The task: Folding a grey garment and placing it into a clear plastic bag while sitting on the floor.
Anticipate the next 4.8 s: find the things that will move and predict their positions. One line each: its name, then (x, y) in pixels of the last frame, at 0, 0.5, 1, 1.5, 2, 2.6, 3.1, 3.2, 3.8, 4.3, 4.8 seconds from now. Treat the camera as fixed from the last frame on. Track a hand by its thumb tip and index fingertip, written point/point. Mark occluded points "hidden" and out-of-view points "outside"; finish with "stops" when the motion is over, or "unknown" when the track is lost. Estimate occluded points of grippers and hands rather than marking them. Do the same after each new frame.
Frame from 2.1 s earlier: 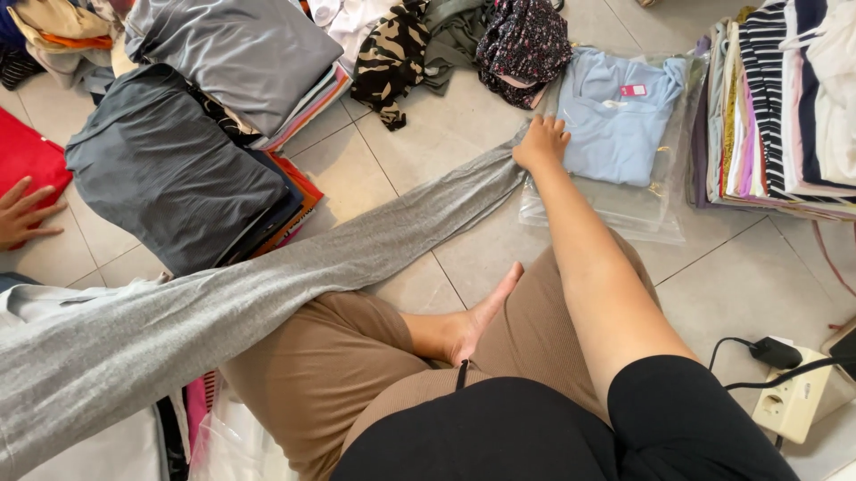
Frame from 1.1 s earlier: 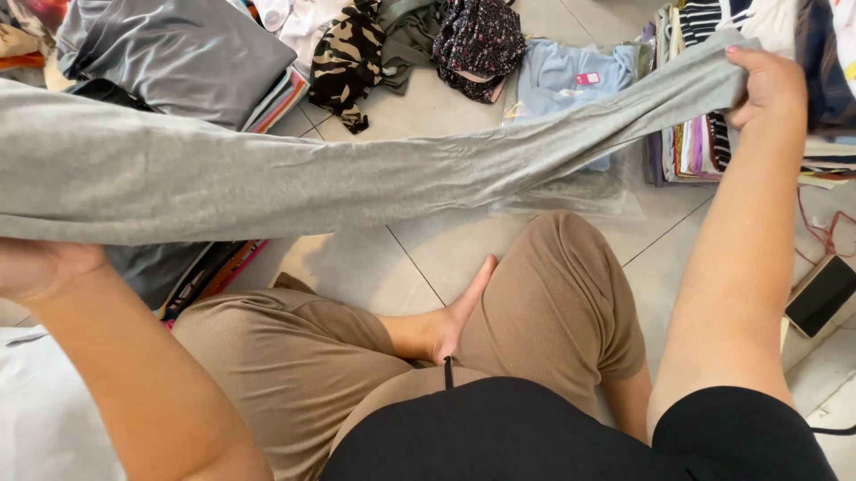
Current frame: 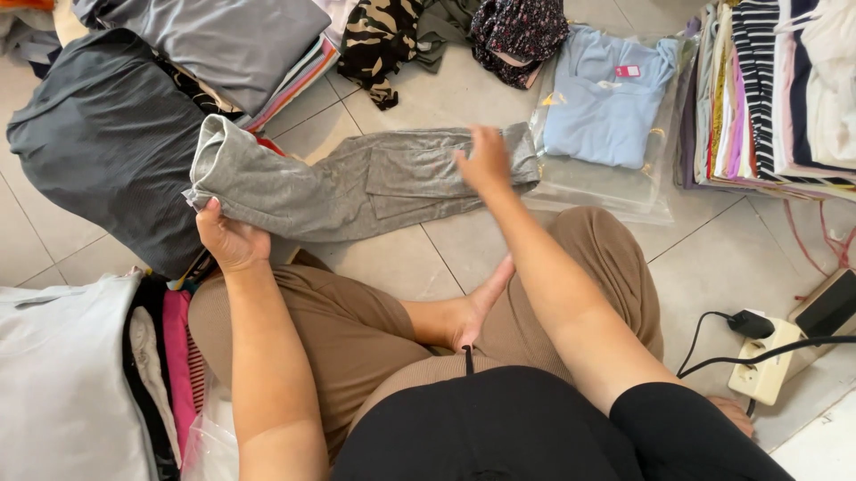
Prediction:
grey leggings: (361, 184) (361, 182) (433, 150) (442, 165) (458, 148) (419, 144) (412, 179) (411, 180) (413, 173) stops
clear plastic zip bag: (211, 448) (211, 448) (211, 448) (211, 448) (211, 448) (211, 448) (211, 448) (211, 448) (211, 448) outside outside
left hand: (214, 202)/(210, 168) (201, 204)/(192, 170) (488, 202)/(491, 154) (401, 215)/(395, 196) (379, 222)/(375, 215) (265, 198)/(299, 195) (352, 225)/(339, 225) (349, 234)/(329, 226) outside/(261, 459) outside (240, 414)/(205, 400)
right hand: (455, 155)/(465, 133) (511, 162)/(534, 148) (507, 168)/(519, 152) (498, 175)/(525, 161) (482, 119)/(489, 101) (503, 136)/(497, 105) (464, 193)/(455, 165) (461, 199)/(459, 170) (462, 183)/(459, 154) (463, 178)/(461, 156) (474, 185)/(473, 164)

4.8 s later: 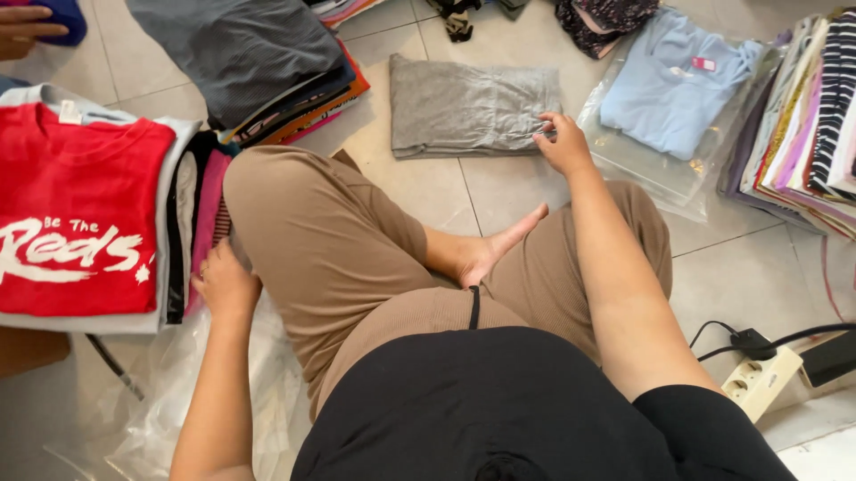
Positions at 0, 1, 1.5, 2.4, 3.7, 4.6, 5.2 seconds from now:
clear plastic zip bag: (234, 367) (321, 221) (416, 61) (430, 174) (450, 131) (458, 129) (478, 93)
right hand: (533, 137)/(538, 117) (525, 120)/(527, 101) (443, 199)/(476, 110) (511, 193)/(511, 191) (476, 179)/(488, 177) (521, 137)/(532, 141) (557, 95)/(569, 88)

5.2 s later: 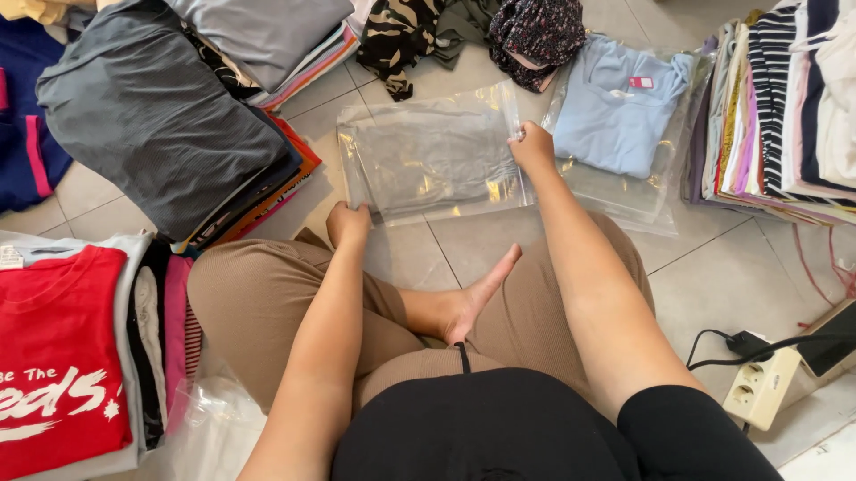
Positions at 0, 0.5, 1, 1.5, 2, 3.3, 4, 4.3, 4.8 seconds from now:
clear plastic zip bag: (431, 156) (440, 152) (439, 160) (487, 164) (450, 280) (403, 386) outside (366, 344) (399, 269)
left hand: (363, 206)/(349, 209) (365, 213)/(355, 221) (362, 215)/(352, 219) (371, 197)/(355, 185) (410, 271)/(386, 261) (408, 305)/(410, 335) (372, 379)/(354, 405) (490, 310)/(482, 269) (452, 197)/(452, 199)
right hand: (508, 141)/(519, 131) (516, 140)/(517, 134) (513, 148)/(521, 140) (550, 126)/(552, 125) (403, 270)/(410, 264) (419, 305)/(435, 306) (521, 255)/(522, 273) (495, 282)/(493, 281) (497, 173)/(529, 163)

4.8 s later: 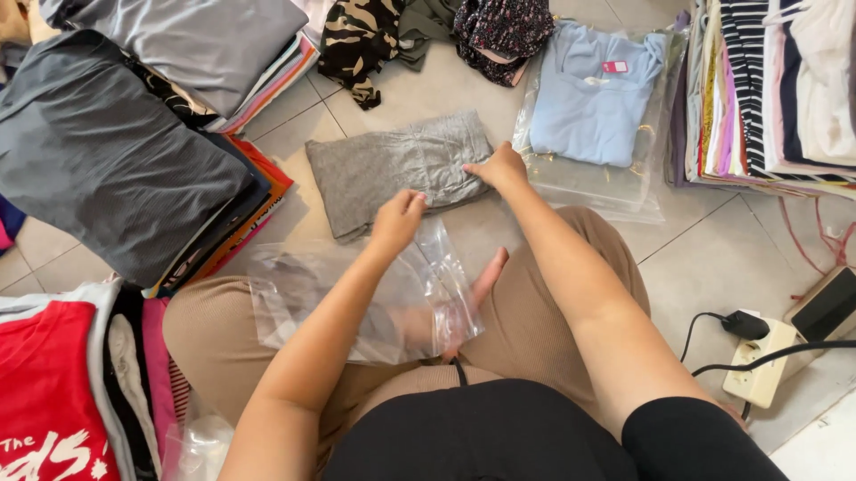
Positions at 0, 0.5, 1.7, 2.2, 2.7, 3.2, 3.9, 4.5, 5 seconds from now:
grey leggings: (399, 171) (405, 166) (381, 167) (328, 178) (321, 187) (327, 188) (325, 186) (324, 187) (306, 186)
clear plastic zip bag: (364, 294) (372, 279) (312, 278) stops
left hand: (422, 199)/(424, 200) (429, 205)/(421, 200) (348, 158)/(346, 164) (201, 178)/(210, 162) (164, 213)/(175, 193) (183, 235)/(190, 202) (152, 233)/(159, 203) (169, 227)/(179, 197) (183, 221)/(188, 191)
right hand: (468, 166)/(500, 153) (468, 174)/(491, 165) (327, 205)/(333, 185) (406, 197)/(414, 156) (363, 202)/(367, 174) (360, 200)/(364, 178) (365, 199)/(367, 187) (372, 179)/(376, 178) (311, 197)/(312, 194)

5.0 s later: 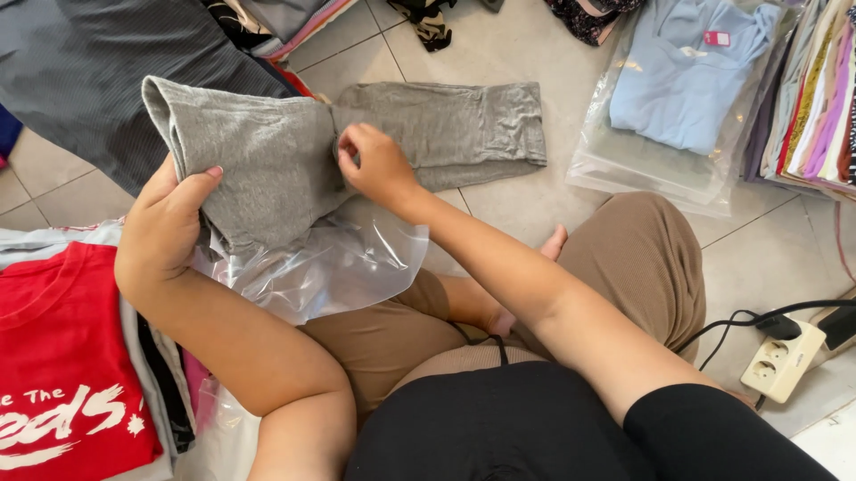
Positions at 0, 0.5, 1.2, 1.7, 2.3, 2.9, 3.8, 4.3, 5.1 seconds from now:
grey leggings: (341, 140) (408, 122) (435, 124) (442, 117) (465, 104) (461, 114) stops
clear plastic zip bag: (321, 261) (321, 261) (321, 261) (321, 261) (321, 261) (321, 261) (335, 304) (326, 327) (525, 104)
left hand: (207, 176)/(210, 136) (369, 119)/(352, 73) (411, 171)/(397, 146) (395, 167)/(375, 130) (396, 158)/(382, 133) (413, 167)/(417, 123) (330, 214)/(326, 185) (351, 258)/(354, 240) (454, 280)/(453, 252)
right hand: (346, 154)/(347, 151) (379, 166)/(376, 103) (506, 116)/(520, 104) (505, 114)/(525, 105) (526, 119)/(547, 116) (501, 118)/(531, 79) (452, 197)/(441, 198) (411, 251)/(409, 246) (531, 158)/(538, 165)

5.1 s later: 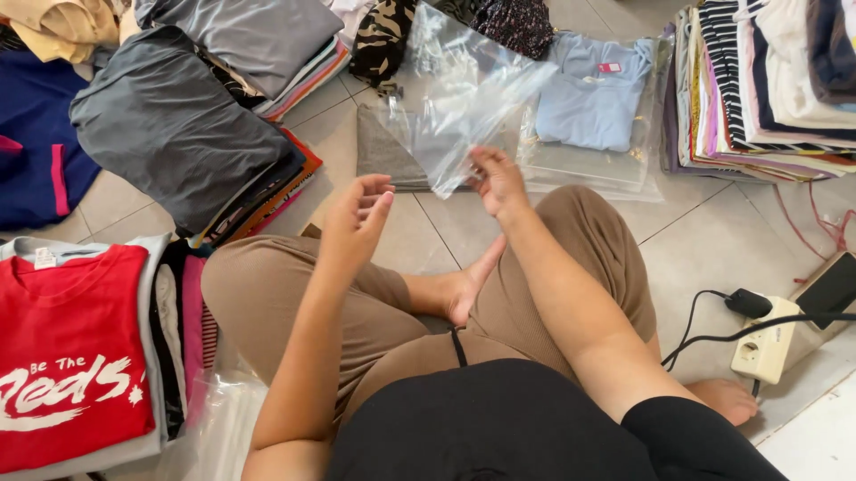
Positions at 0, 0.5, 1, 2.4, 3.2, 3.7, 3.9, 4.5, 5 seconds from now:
grey leggings: (435, 150) (435, 150) (435, 150) (443, 147) (531, 97) (506, 39) (444, 143) (463, 167) (471, 176)
clear plastic zip bag: (457, 100) (407, 156) (407, 143) (287, 49) (318, 62) (367, 134) (357, 127) (385, 129) (379, 130)
left hand: (393, 198)/(392, 179) (410, 208)/(393, 208) (397, 174)/(395, 162) (362, 107)/(359, 101) (371, 98)/(366, 74) (401, 138)/(403, 139) (405, 149)/(404, 148) (408, 161)/(407, 158) (403, 160)/(398, 148)
right hand: (476, 149)/(484, 154) (402, 230)/(414, 220) (398, 185)/(405, 174) (474, 125)/(517, 93) (544, 77)/(538, 71) outside (509, 154)/(512, 141) (450, 193)/(454, 137) (440, 156)/(446, 148)

